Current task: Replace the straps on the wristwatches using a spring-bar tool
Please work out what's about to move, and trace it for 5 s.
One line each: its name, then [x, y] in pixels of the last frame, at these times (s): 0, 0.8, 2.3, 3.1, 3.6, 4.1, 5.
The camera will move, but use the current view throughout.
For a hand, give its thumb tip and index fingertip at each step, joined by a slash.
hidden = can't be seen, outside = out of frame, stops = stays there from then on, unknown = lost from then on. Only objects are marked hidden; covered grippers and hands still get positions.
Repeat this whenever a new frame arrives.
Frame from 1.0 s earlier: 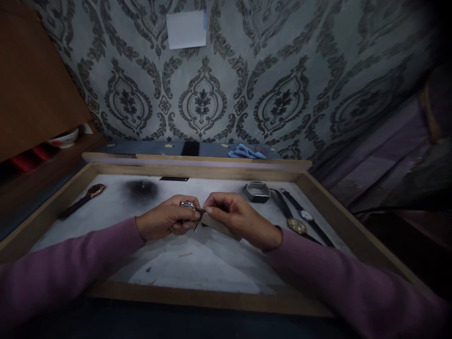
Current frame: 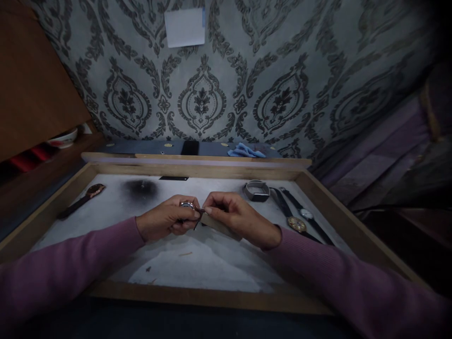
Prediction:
silver round watch case: [187, 205] [187, 205] [188, 205] [189, 204] [189, 207] [184, 199] [176, 186]
long brown strap half with beige lining: [218, 224] [217, 224] [218, 224] [218, 225] [216, 227] [219, 221] [205, 196]
left hand: [201, 218]/[195, 214] [201, 217]/[196, 214] [201, 217]/[195, 214] [205, 217]/[195, 215] [204, 220]/[196, 216] [203, 211]/[193, 207] [194, 192]/[185, 192]
right hand: [203, 210]/[207, 215] [203, 210]/[207, 216] [203, 210]/[206, 216] [203, 210]/[211, 218] [202, 214]/[210, 221] [211, 195]/[214, 202] [211, 183]/[213, 195]

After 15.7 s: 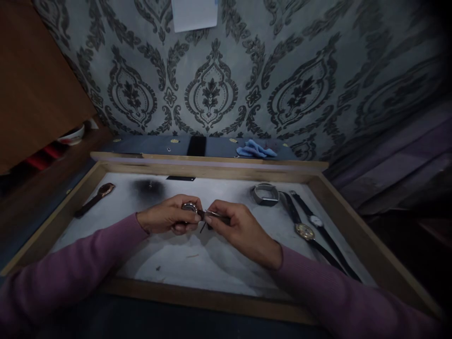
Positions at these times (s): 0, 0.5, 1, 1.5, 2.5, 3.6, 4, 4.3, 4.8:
silver round watch case: [190, 207] [193, 206] [191, 204] [193, 192] [205, 206] [197, 213] [194, 223] [197, 222] [198, 221]
long brown strap half with beige lining: [215, 217] [215, 213] [210, 214] [212, 208] [166, 237] hidden hidden hidden [185, 219]
left hand: [205, 219]/[197, 216] [202, 209]/[199, 213] [200, 209]/[196, 214] [205, 199]/[200, 197] [211, 212]/[203, 204] [196, 213]/[191, 210] [193, 223]/[188, 220] [193, 221]/[189, 219] [186, 209]/[188, 212]
right hand: [205, 216]/[209, 225] [205, 214]/[210, 221] [206, 211]/[210, 220] [209, 206]/[209, 210] [215, 194]/[215, 208] [212, 202]/[211, 210] [230, 211]/[225, 210] [234, 209]/[229, 210] [228, 217]/[226, 218]

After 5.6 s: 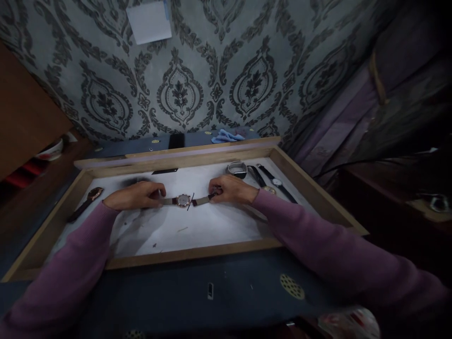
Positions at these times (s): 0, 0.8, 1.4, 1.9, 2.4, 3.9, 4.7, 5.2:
long brown strap half with beige lining: [166, 201] hidden hidden hidden hidden hidden [146, 203] [146, 203]
short brown strap half with buckle: [205, 200] [206, 197] [207, 197] [205, 197] [205, 188] [204, 196] [206, 200] [206, 200]
left hand: [162, 204]/[164, 200] [192, 205]/[193, 196] [193, 200]/[195, 198] [191, 199]/[194, 195] [191, 189]/[191, 177] [195, 191]/[190, 192] [197, 194]/[193, 198] [198, 194]/[193, 198]
right hand: [213, 200]/[211, 195] [212, 200]/[212, 197] [212, 200]/[212, 197] [210, 200]/[212, 198] [210, 192]/[212, 191] [195, 183]/[192, 186] [193, 191]/[196, 197] [193, 191]/[196, 196]

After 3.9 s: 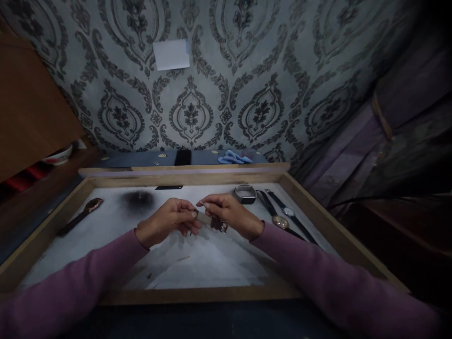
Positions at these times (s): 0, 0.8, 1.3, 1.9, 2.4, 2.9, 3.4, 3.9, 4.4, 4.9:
short brown strap half with buckle: [210, 221] [212, 227] stops
right hand: [202, 205]/[197, 207] [199, 214]/[201, 221] [199, 215]/[201, 220] [199, 215]/[202, 220] [198, 216]/[202, 219] [199, 216]/[203, 217] [199, 214]/[204, 218] [199, 214]/[204, 221] stops

